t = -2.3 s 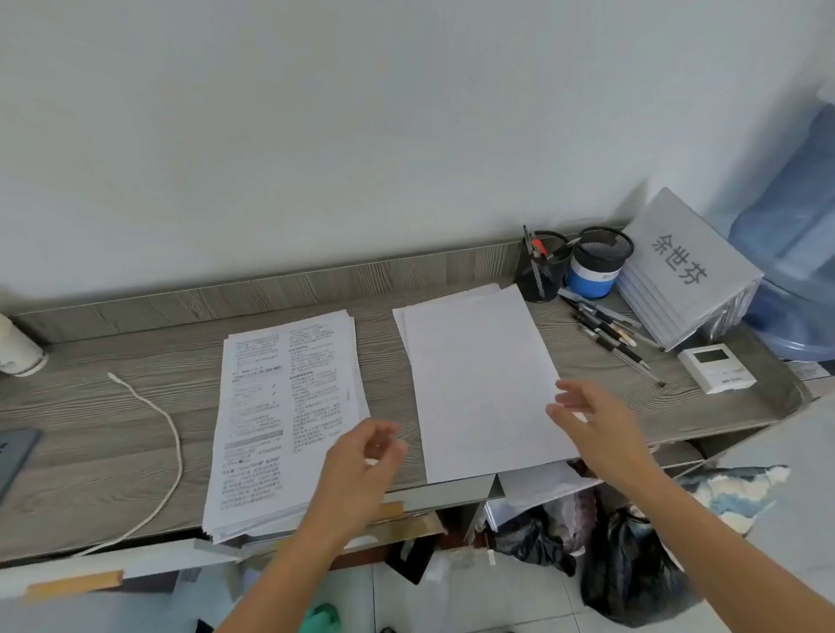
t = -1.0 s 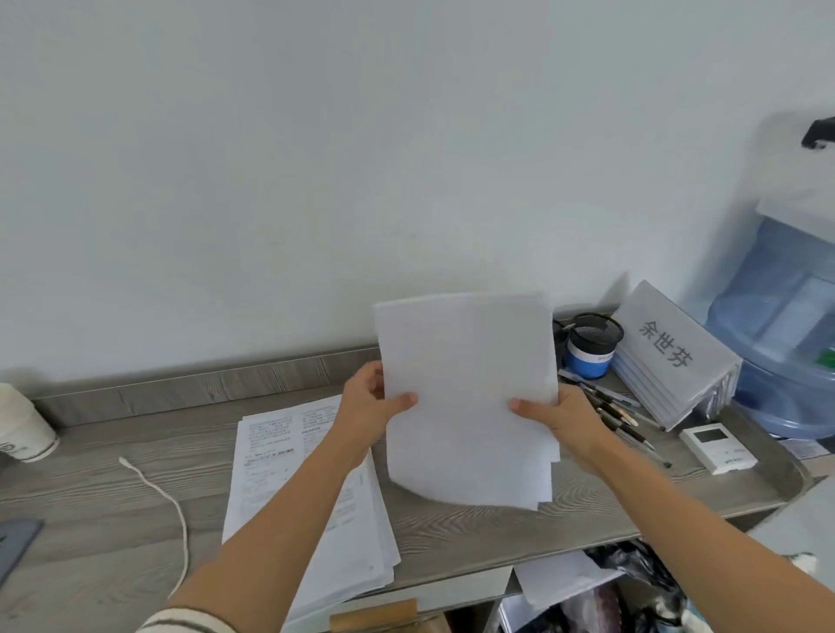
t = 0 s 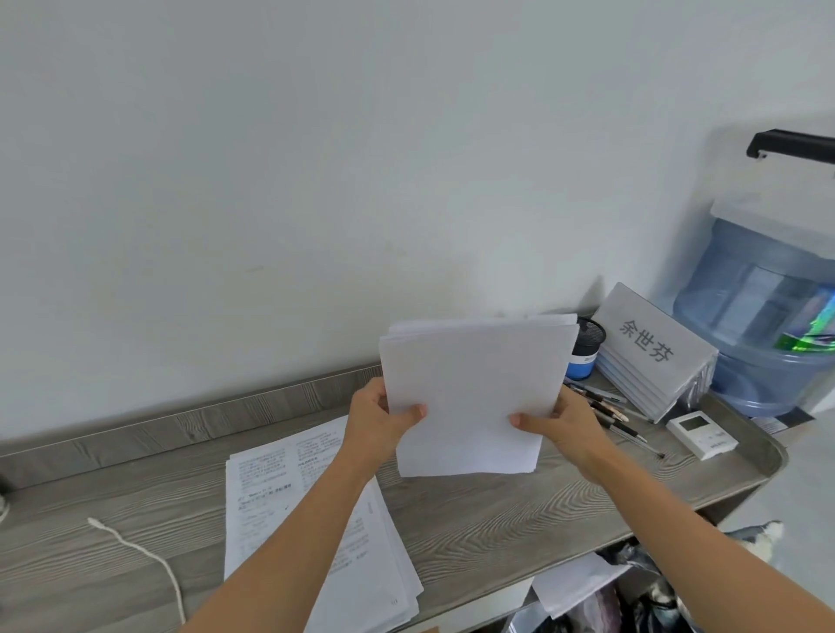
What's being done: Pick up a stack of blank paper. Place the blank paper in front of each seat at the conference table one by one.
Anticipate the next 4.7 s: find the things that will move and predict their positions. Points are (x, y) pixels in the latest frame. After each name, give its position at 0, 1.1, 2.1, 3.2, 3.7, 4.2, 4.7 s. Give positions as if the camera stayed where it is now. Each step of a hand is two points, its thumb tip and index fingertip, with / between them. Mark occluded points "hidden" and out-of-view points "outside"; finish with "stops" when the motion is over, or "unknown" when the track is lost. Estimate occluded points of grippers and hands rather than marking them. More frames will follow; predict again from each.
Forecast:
stack of blank white paper: (475, 395) outside hidden hidden hidden hidden hidden
left hand: (428, 411)/(414, 384) outside unknown
right hand: (511, 419)/(516, 387) (451, 561)/(443, 570) unknown

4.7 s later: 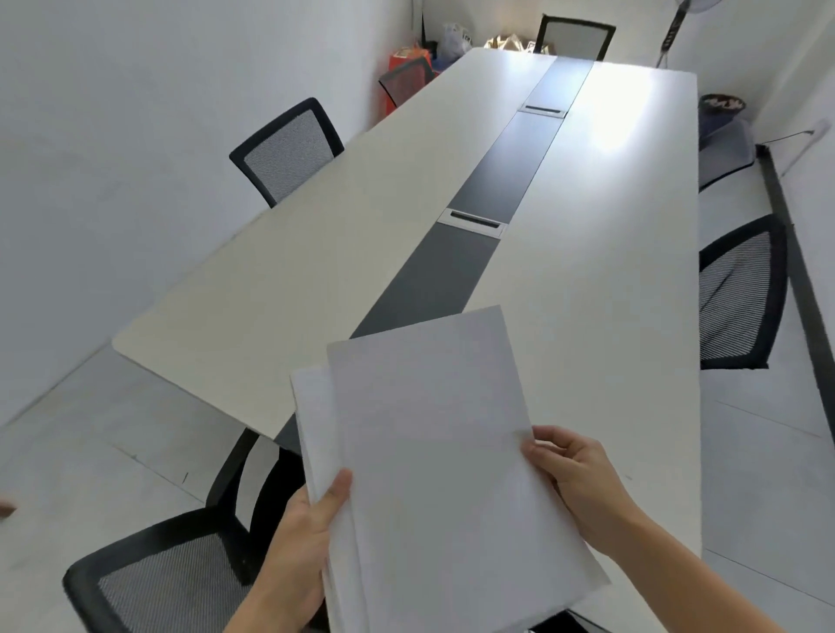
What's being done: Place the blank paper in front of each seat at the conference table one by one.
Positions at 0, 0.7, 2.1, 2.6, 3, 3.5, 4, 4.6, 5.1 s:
stack of blank white paper: (424, 509) (329, 481) outside outside outside outside (778, 208) (754, 233) (768, 192)
blank white paper sheet: (457, 470) (486, 439) (499, 403) stops
blank white paper sheet: hidden hidden hidden hidden outside outside (804, 185) (661, 211) (711, 177)
left hand: (352, 469)/(368, 464) (265, 473)/(278, 470) outside outside outside outside (773, 202)/(770, 206) (758, 236)/(748, 240) (766, 194)/(757, 196)
right hand: (524, 448)/(511, 446) (529, 447)/(529, 458) outside outside outside outside (804, 197)/(799, 198) (663, 209)/(663, 214) (698, 178)/(686, 184)

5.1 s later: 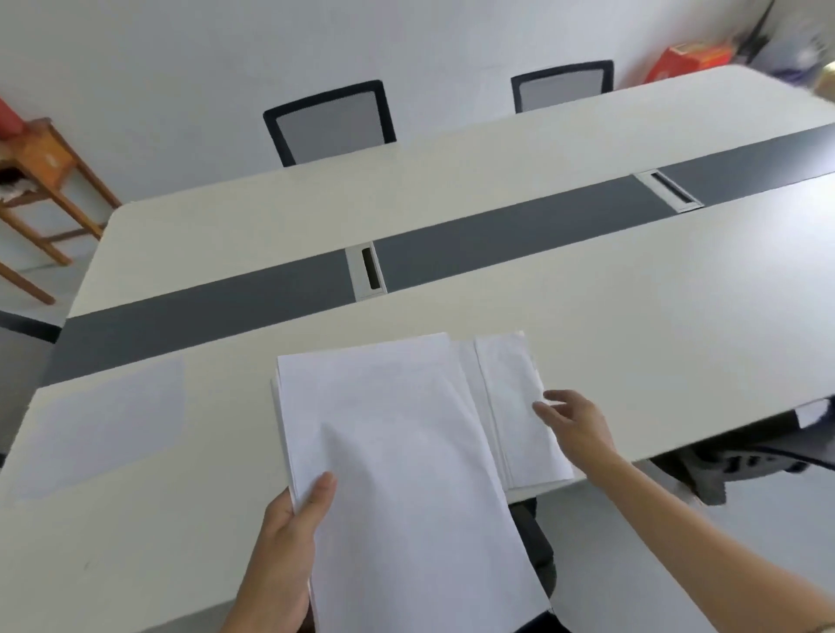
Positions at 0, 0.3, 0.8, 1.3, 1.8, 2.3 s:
stack of blank white paper: (398, 483) (561, 522) outside outside outside outside
blank white paper sheet: (519, 411) (575, 442) (755, 541) hidden hidden hidden
left hand: (335, 472)/(353, 467) (471, 480)/(492, 481) outside outside outside outside
right hand: (536, 402)/(543, 398) (621, 507)/(603, 521) outside outside outside outside

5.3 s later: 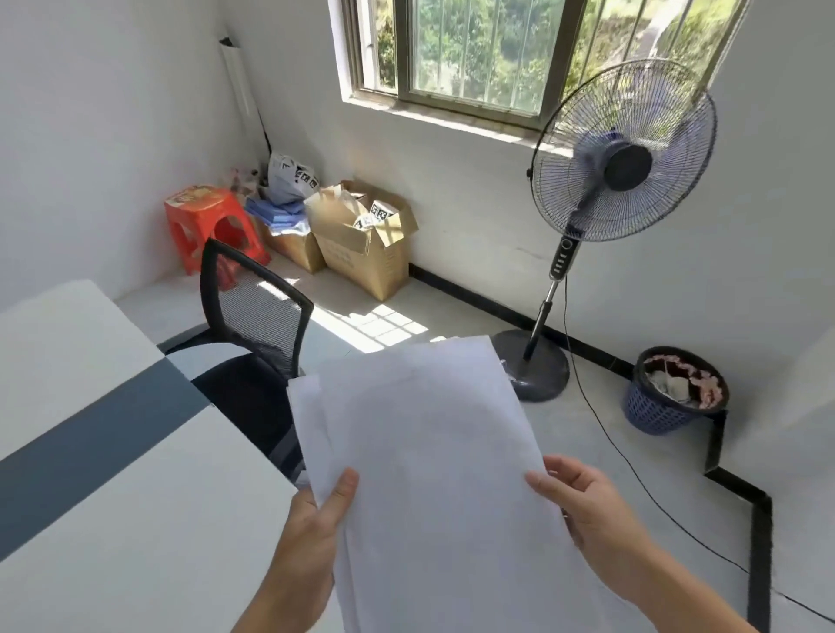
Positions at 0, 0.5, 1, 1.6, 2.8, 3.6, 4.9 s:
stack of blank white paper: (437, 496) (396, 304) (299, 269) (150, 305) (201, 251) (151, 147) outside
blank white paper sheet: hidden hidden (304, 265) (174, 281) (85, 394) stops
left hand: (358, 471)/(373, 462) (333, 291)/(335, 283) (263, 278)/(260, 282) (137, 303)/(132, 307) (201, 262)/(198, 264) (136, 149)/(139, 142) outside
right hand: (521, 485)/(512, 477) (448, 300)/(442, 304) (326, 236)/(324, 243) (194, 243)/(203, 247) (149, 245)/(167, 254) (163, 142)/(154, 155) outside

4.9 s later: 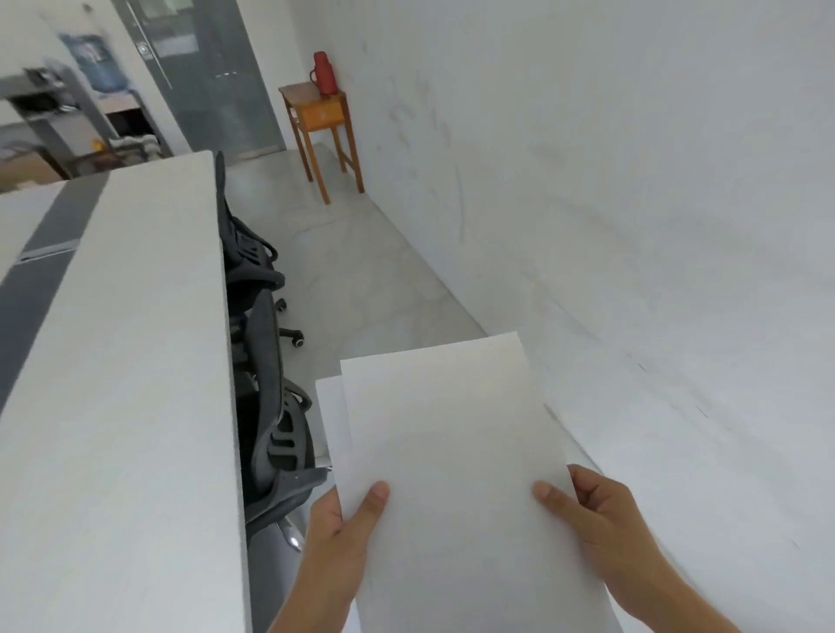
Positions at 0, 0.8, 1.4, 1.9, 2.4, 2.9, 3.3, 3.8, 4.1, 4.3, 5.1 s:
stack of blank white paper: (457, 489) (273, 328) (191, 328) (139, 390) (107, 382) (194, 232) (261, 174) (246, 163) (217, 154) (203, 158) (175, 210)
blank white paper sheet: hidden (289, 312) (235, 290) (155, 342) (157, 352) stops
left hand: (384, 483)/(396, 475) (214, 322)/(233, 321) (164, 301)/(180, 300) (109, 370)/(126, 368) (82, 357)/(102, 358) (185, 208)/(194, 218) (249, 153)/(258, 165) (224, 146)/(233, 158) (186, 143)/(196, 145) (171, 151)/(178, 150) (181, 166)/(181, 170)
right hand: (537, 488)/(531, 495) (325, 299)/(319, 301) (242, 259)/(250, 266) (176, 310)/(180, 307) (179, 311)/(179, 311) (225, 213)/(223, 220) (288, 161)/(285, 170) (261, 148)/(266, 156) (232, 140)/(235, 146) (215, 139)/(215, 142) (181, 193)/(185, 191)

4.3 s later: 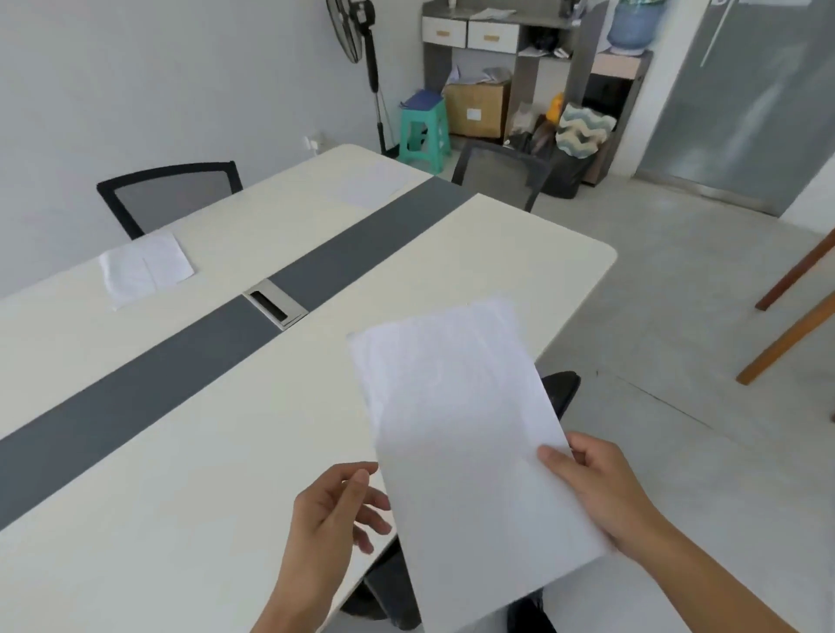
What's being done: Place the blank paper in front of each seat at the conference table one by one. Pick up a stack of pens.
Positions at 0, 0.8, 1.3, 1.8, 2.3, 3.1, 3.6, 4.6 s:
stack of blank white paper: (472, 457) (425, 368) (425, 366) (425, 366) (425, 366) hidden hidden hidden
left hand: (359, 475)/(383, 479) (372, 489)/(372, 485) (362, 453)/(371, 442) (539, 392)/(547, 384) (725, 347)/(728, 341) (694, 179)/(699, 177) (662, 119)/(664, 117) (551, 50)/(552, 50)
right hand: (542, 451)/(536, 459) (456, 354)/(464, 355) (500, 338)/(498, 335) (712, 430)/(709, 421) outside (812, 209)/(813, 204) (739, 119)/(738, 114) (600, 56)/(599, 54)

